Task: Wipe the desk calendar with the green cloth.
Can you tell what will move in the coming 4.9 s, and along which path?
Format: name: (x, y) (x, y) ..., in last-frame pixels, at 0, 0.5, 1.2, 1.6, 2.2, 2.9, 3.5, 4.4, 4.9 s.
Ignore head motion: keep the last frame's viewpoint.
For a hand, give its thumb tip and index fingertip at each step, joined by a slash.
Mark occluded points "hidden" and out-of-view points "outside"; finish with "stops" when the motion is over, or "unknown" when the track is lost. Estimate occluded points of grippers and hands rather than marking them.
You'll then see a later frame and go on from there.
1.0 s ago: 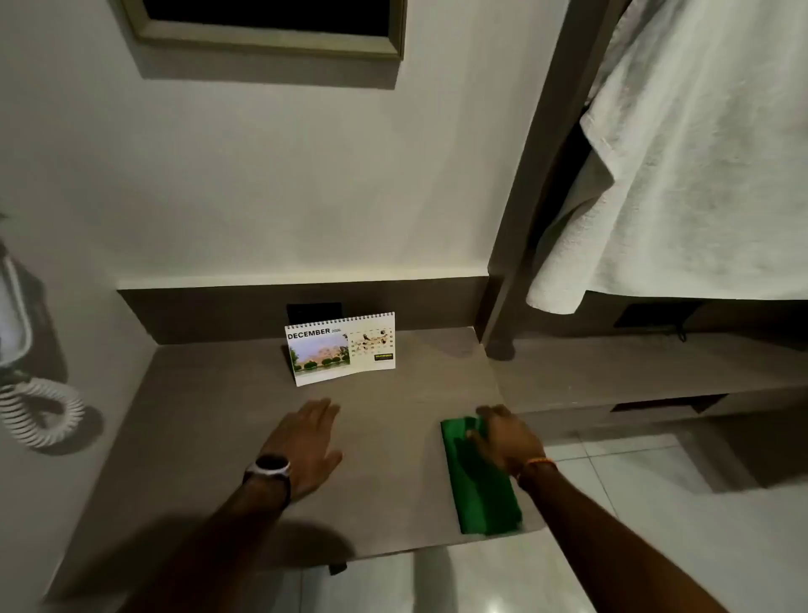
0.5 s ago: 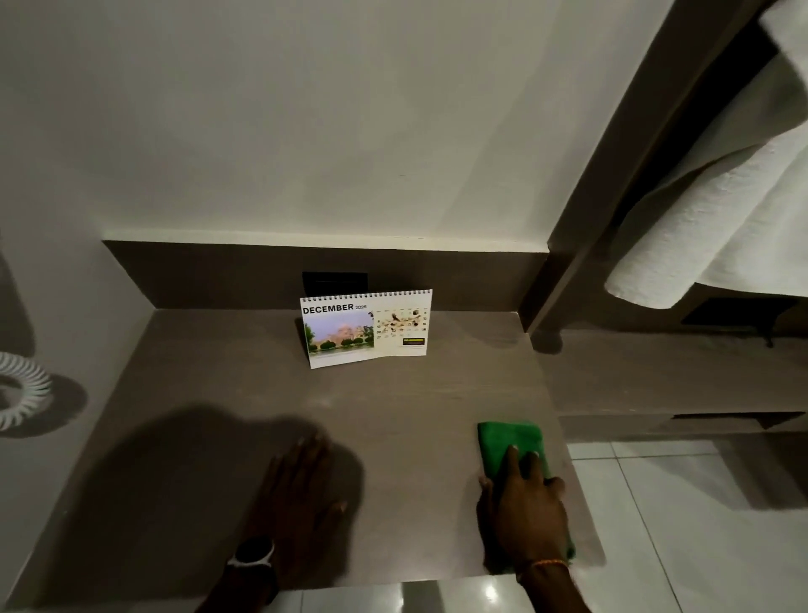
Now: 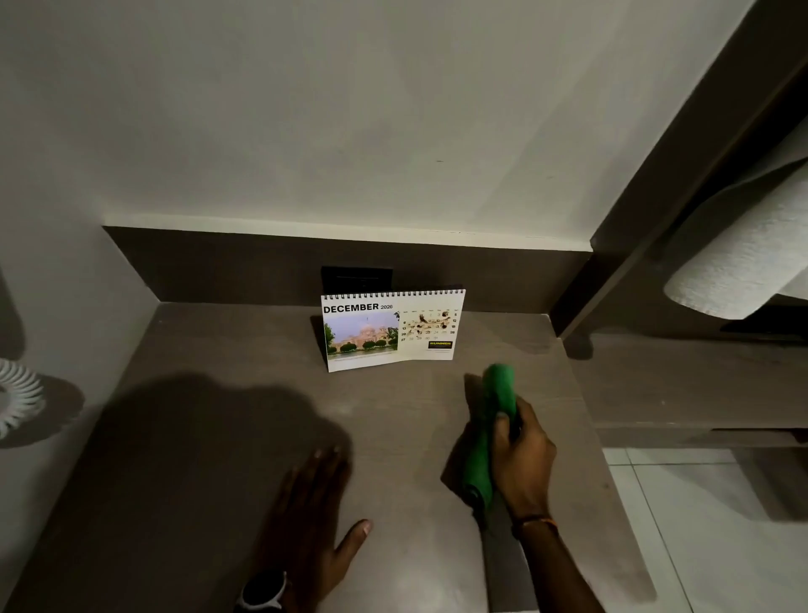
green cloth: (487, 436) (441, 352) (421, 334) (433, 329) (410, 326) (398, 335) (410, 331) (404, 334) (418, 338)
spiral-bound desk calendar: (391, 330) (391, 330) (395, 318) (390, 307) stops
left hand: (366, 524)/(346, 462) (336, 406)/(305, 374) (343, 316)/(346, 305) (333, 304)/(342, 296) (340, 301)/(348, 293) stops
right hand: (502, 417)/(503, 395) (456, 351)/(468, 323) (422, 340)/(433, 311) (440, 328)/(454, 302) (413, 333)/(415, 303) (400, 338)/(401, 308) (414, 327)/(415, 297) (410, 327)/(408, 299) (430, 324)/(430, 299)

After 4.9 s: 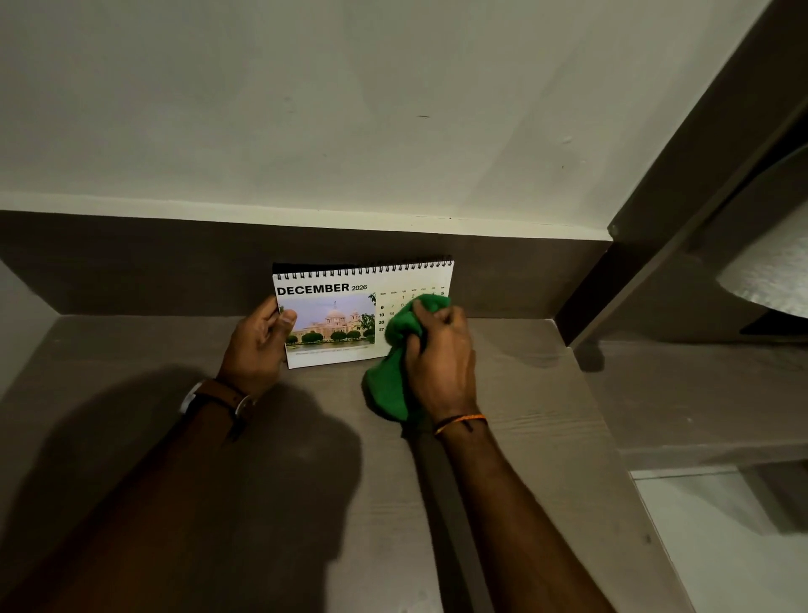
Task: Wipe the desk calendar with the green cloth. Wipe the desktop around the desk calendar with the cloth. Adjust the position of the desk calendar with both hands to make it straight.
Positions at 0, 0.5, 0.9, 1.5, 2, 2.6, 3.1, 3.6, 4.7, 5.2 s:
green cloth: (400, 354) (551, 437) (577, 506) (559, 536) (561, 506) (586, 519) stops
spiral-bound desk calendar: (364, 313) (367, 322) (367, 322) (368, 322) (368, 323) (369, 333) (370, 340) (373, 346) (373, 374) (377, 368)
left hand: (296, 310)/(301, 293) (297, 314)/(308, 298) (296, 313)/(307, 295) (296, 310)/(306, 297) (296, 316)/(307, 301) (292, 336)/(285, 320) (291, 347)/(281, 333) (273, 349)/(281, 327) (287, 366)/(287, 348) (297, 372)/(285, 349)
right hand: (416, 335)/(415, 303) (573, 405)/(573, 395) (549, 527)/(562, 511) (555, 492)/(567, 466) (528, 468)/(561, 431) (438, 355)/(448, 335) (440, 360)/(449, 340) (445, 369)/(458, 331) (447, 377)/(445, 368) (447, 375)/(445, 357)

